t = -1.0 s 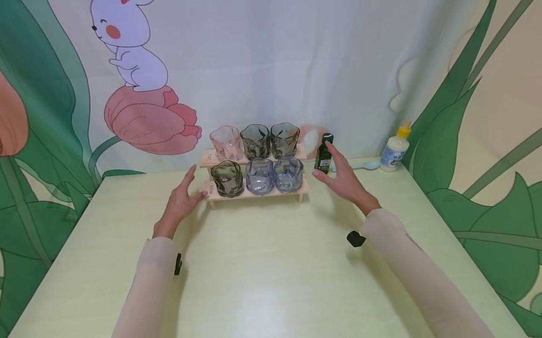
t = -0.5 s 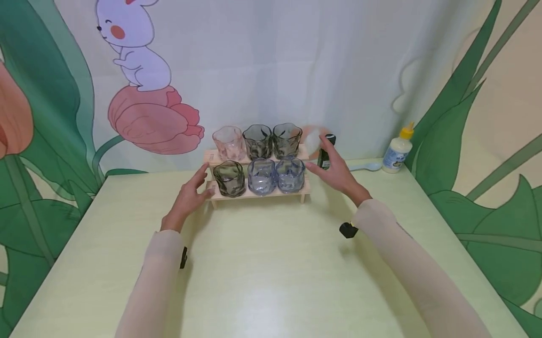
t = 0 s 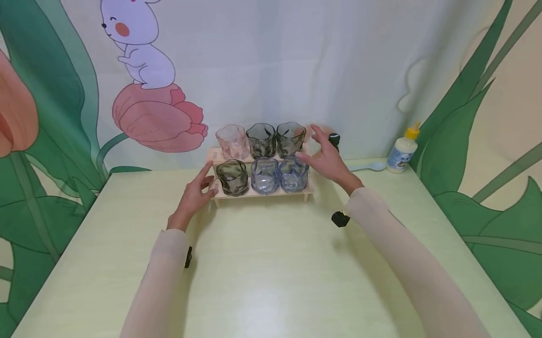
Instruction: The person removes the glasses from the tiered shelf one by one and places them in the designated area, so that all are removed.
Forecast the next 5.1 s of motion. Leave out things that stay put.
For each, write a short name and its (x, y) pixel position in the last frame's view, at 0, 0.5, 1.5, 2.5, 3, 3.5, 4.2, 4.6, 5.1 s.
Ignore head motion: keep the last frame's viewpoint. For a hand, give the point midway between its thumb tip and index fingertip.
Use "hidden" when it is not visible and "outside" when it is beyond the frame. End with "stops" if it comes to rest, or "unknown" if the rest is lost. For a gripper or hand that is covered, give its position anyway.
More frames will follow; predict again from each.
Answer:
smoky gray glass: (290, 139) (290, 139) (290, 137) (291, 138) (293, 135) (303, 134) (323, 148) (330, 161) (337, 175)
right hand: (302, 141) (293, 138) (284, 135) (284, 136) (286, 132) (296, 132) (315, 145) (321, 155) (328, 169)

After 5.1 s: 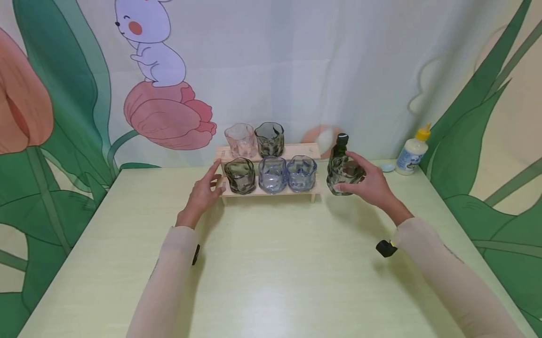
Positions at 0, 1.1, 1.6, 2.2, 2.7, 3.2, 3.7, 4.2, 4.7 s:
smoky gray glass: (345, 176) (342, 198) (343, 200) (343, 202) (338, 206) stops
right hand: (336, 169) (334, 190) (335, 193) (335, 194) (340, 183) (334, 159) (311, 142) (288, 134) (270, 134)

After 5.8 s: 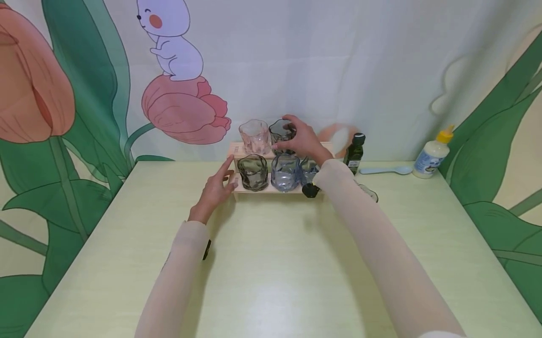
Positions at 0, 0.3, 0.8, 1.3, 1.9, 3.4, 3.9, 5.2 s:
smoky gray glass: (283, 136) (283, 135) (284, 134) (299, 131) (321, 128) (373, 159) (386, 170) (393, 195)
right hand: (277, 135) (277, 134) (278, 133) (292, 128) (312, 126) (360, 154) (373, 162) (381, 185)

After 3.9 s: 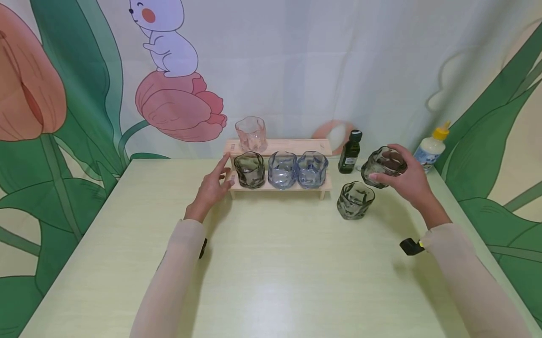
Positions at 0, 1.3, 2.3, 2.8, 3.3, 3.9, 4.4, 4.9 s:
smoky gray glass: (383, 167) (385, 193) (381, 200) (381, 201) (378, 201) stops
right hand: (370, 160) (378, 182) (373, 190) (374, 190) (377, 188) (373, 167) (347, 145) (313, 134)

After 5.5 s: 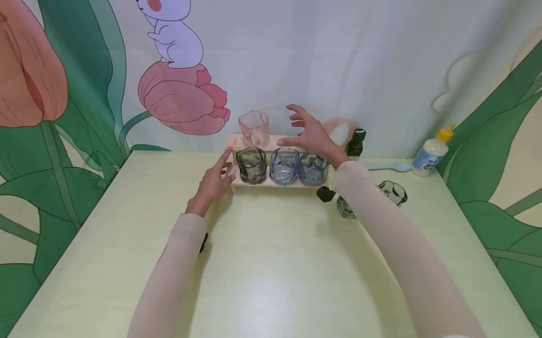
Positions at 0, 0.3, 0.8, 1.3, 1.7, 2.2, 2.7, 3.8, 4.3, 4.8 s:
pale pink glass: (254, 129) (254, 129) (254, 129) (253, 126) (253, 126) (252, 127) (257, 125) (295, 118) (322, 121) (345, 128)
right hand: (282, 127) (270, 127) (256, 126) (251, 127) (250, 128) (250, 127) (253, 125) (289, 117) (314, 119) (335, 124)

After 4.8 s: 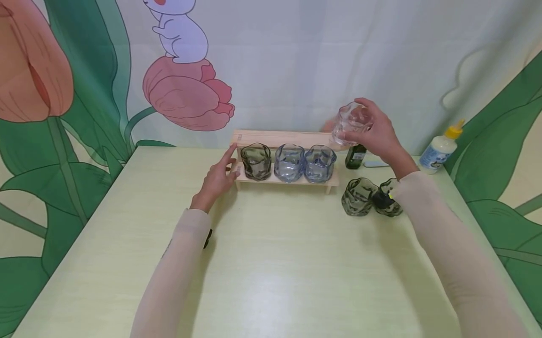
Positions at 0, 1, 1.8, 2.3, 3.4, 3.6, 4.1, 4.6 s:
pale pink glass: (351, 125) (405, 151) (429, 170) (434, 178) (426, 200) stops
right hand: (341, 120) (393, 143) (415, 161) (418, 170) (409, 189) stops

